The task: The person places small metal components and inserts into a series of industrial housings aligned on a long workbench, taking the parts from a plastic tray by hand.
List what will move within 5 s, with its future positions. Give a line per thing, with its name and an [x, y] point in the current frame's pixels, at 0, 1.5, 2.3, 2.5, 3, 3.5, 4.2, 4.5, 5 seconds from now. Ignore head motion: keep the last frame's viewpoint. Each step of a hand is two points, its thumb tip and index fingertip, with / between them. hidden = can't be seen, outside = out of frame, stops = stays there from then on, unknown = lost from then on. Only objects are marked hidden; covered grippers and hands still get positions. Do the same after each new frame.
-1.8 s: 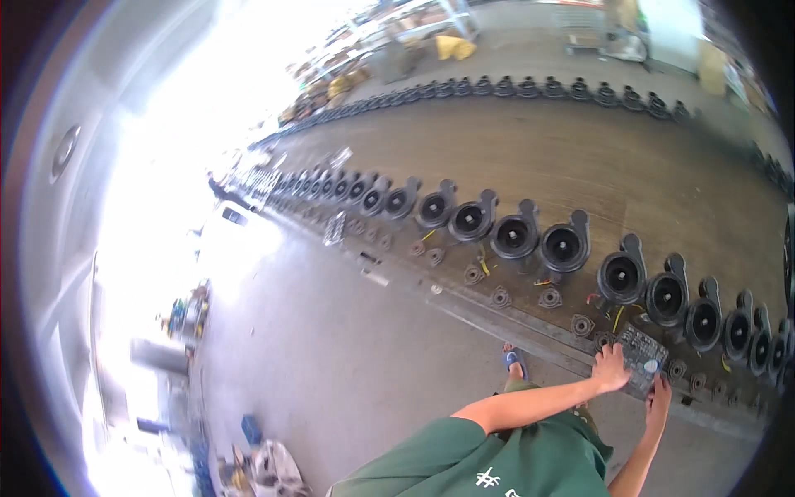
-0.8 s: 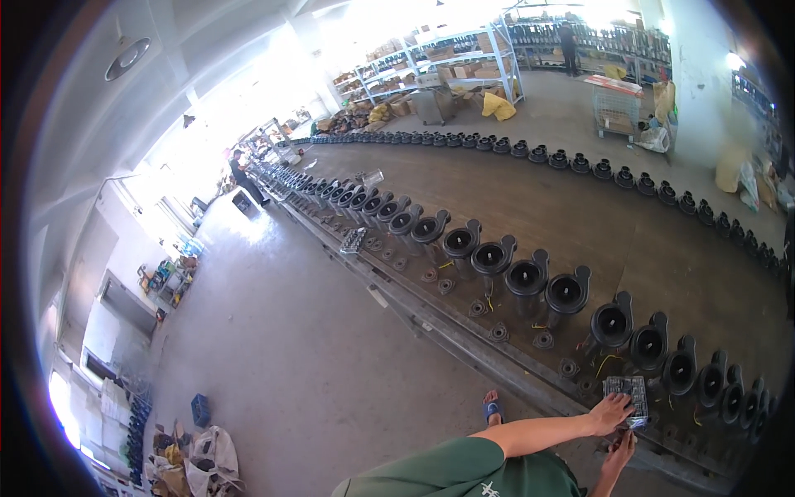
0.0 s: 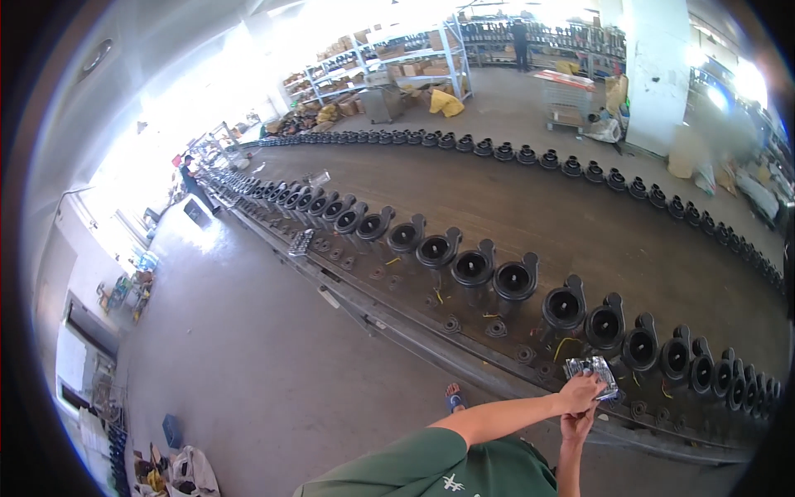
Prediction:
left hand: [592, 402]/[600, 386] [593, 394]/[601, 382] [596, 391]/[598, 385] [596, 393]/[597, 385] [598, 390]/[597, 386] [596, 385]/[594, 385] [583, 389]/[592, 377] [584, 387]/[593, 376] [577, 388]/[593, 377]

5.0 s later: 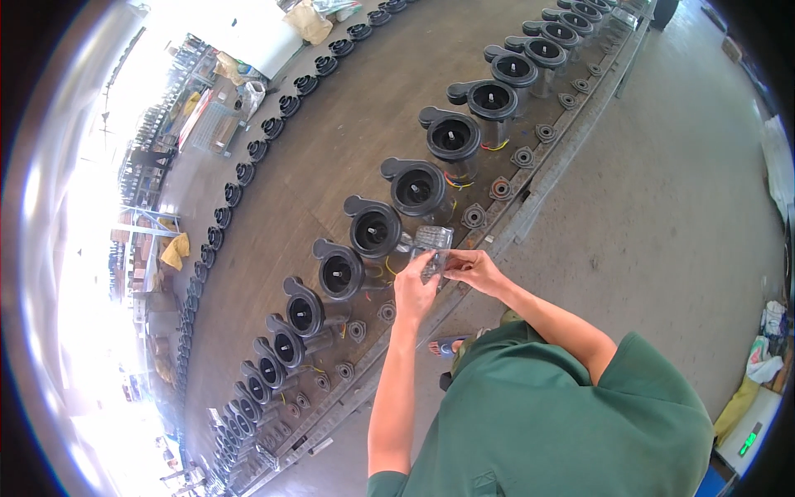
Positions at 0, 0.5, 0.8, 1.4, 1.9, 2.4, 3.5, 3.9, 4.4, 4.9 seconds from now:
left hand: [437, 275]/[432, 252] [451, 279]/[436, 257] [439, 271]/[428, 254] [441, 271]/[440, 269] [454, 270]/[451, 269] [453, 271]/[449, 268] [452, 271]/[445, 266] [458, 271]/[451, 270] [464, 271]/[459, 269] [468, 255]/[460, 252]
right hand: [447, 271]/[440, 256] [450, 265]/[450, 266] [438, 259]/[442, 263] [447, 259]/[457, 265] [461, 267]/[470, 267] [459, 267]/[466, 269] [453, 262]/[450, 265] [460, 267]/[458, 268] [471, 274]/[475, 269] [459, 274]/[445, 266]

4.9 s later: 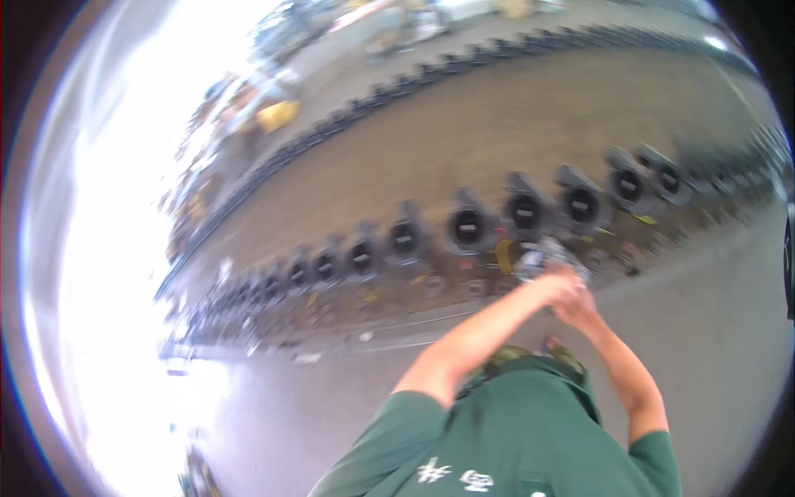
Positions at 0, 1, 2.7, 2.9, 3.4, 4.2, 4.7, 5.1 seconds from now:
clear plastic tray of metal inserts: [550, 262] [546, 273] [550, 278] [557, 271] [548, 270] [561, 279] stops
clear plastic tray lid: [550, 260] [548, 270] [424, 160] stops
left hand: [569, 290]/[563, 283] [551, 298]/[547, 297] [545, 299]/[549, 303] [555, 294]/[560, 302] [544, 280]/[557, 290] [534, 331]/[540, 330] [525, 325]/[533, 332] [523, 318]/[530, 329]
right hand: [556, 301]/[551, 285] [542, 296]/[538, 271] [559, 295]/[571, 282] [562, 298]/[571, 284] [553, 295]/[565, 284] [567, 303]/[579, 299] [576, 298]/[586, 290] [531, 328]/[537, 321]

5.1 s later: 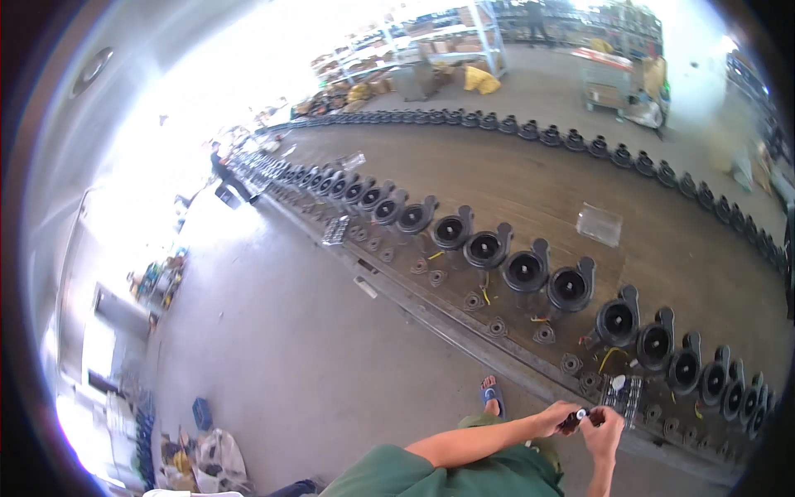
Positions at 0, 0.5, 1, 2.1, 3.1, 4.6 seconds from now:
handful of small metal inserts: [573, 420] [537, 413] [483, 392] [487, 357] [485, 330] [491, 302]
left hand: [580, 406]/[578, 419] [543, 390]/[542, 412] [493, 372]/[492, 394] [495, 343]/[499, 356] [489, 316]/[502, 330] [493, 295]/[507, 295]
right hand: [586, 419]/[592, 417] [543, 411]/[552, 405] [483, 391]/[492, 387] [488, 354]/[497, 345] [547, 315]/[547, 317] [525, 282]/[534, 276]

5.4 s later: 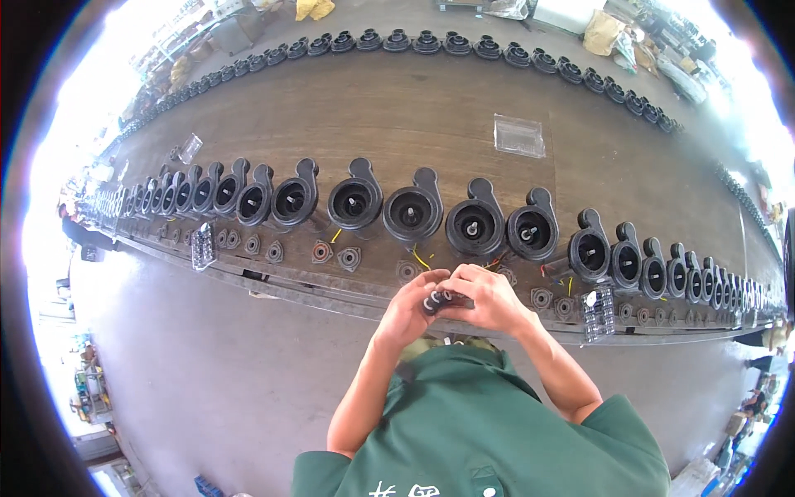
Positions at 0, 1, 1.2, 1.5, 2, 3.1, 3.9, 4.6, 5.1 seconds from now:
handful of small metal inserts: [437, 301] [352, 271] [348, 260] [346, 264] [330, 271] [256, 259] [236, 245] [222, 254] [211, 223]
small cylindrical metal insert: hidden [428, 217] [408, 215] stops
small cylindrical metal insert: hidden hidden hidden hidden [367, 207] [344, 202] stops
small cylindrical metal insert: hidden hidden hidden hidden hidden [306, 201] [285, 200] stops
left hand: [432, 285]/[445, 273] [350, 256]/[370, 252] [344, 240]/[367, 242] [349, 250]/[369, 248] [340, 254]/[352, 252] [261, 242]/[274, 232] [236, 226]/[248, 230] [223, 235]/[239, 233] [215, 211]/[216, 217]
right hand: [446, 308]/[446, 286] [424, 213]/[433, 213] [388, 229]/[397, 219] [352, 265]/[354, 247] [366, 204]/[370, 203] [307, 199]/[316, 196] [262, 207]/[271, 199] [223, 255]/[223, 241] [224, 213]/[228, 210]

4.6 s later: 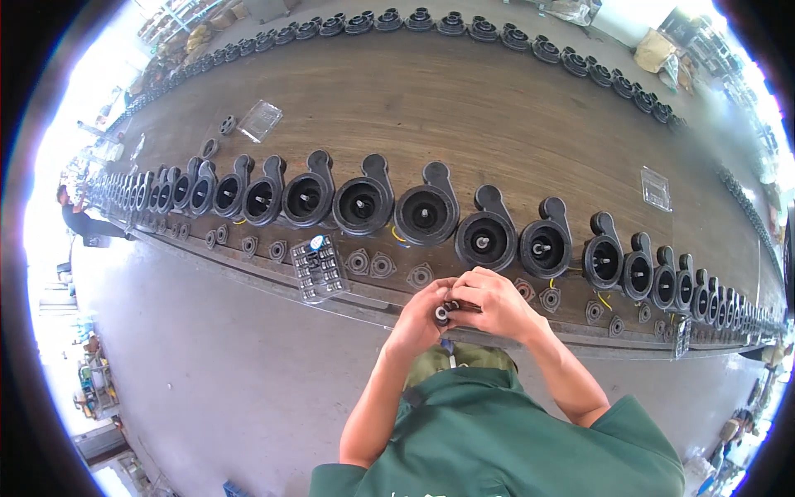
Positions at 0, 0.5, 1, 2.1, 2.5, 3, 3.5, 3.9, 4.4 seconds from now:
handful of small metal inserts: [443, 313] [388, 256] hidden [310, 276] [280, 292] [295, 290] [323, 330] [419, 351] [592, 433]
small cylindrical metal insert: hidden [438, 258] [467, 223] [466, 220] [466, 220] [466, 220] [466, 220] [466, 220] hidden
small cylindrical metal insert: hidden [403, 248] [376, 206] hidden hidden hidden hidden [428, 223] hidden
small cylindrical metal insert: hidden hidden hidden [365, 221] [367, 199] [353, 196] [354, 188] [354, 188] hidden
left hand: [438, 284]/[461, 280] [398, 239]/[397, 248] [378, 201]/[369, 207] [305, 249]/[316, 253] [275, 277]/[277, 279] [291, 272]/[294, 275] [319, 312]/[324, 314] [417, 337]/[434, 340] [596, 425]/[594, 422]
right hand: [455, 317]/[453, 298] [426, 246]/[427, 241] [444, 215]/[450, 208] [319, 230]/[323, 216] [324, 202]/[325, 192] [322, 205]/[321, 191] [320, 202]/[330, 196] [417, 368]/[424, 355] [600, 432]/[599, 428]

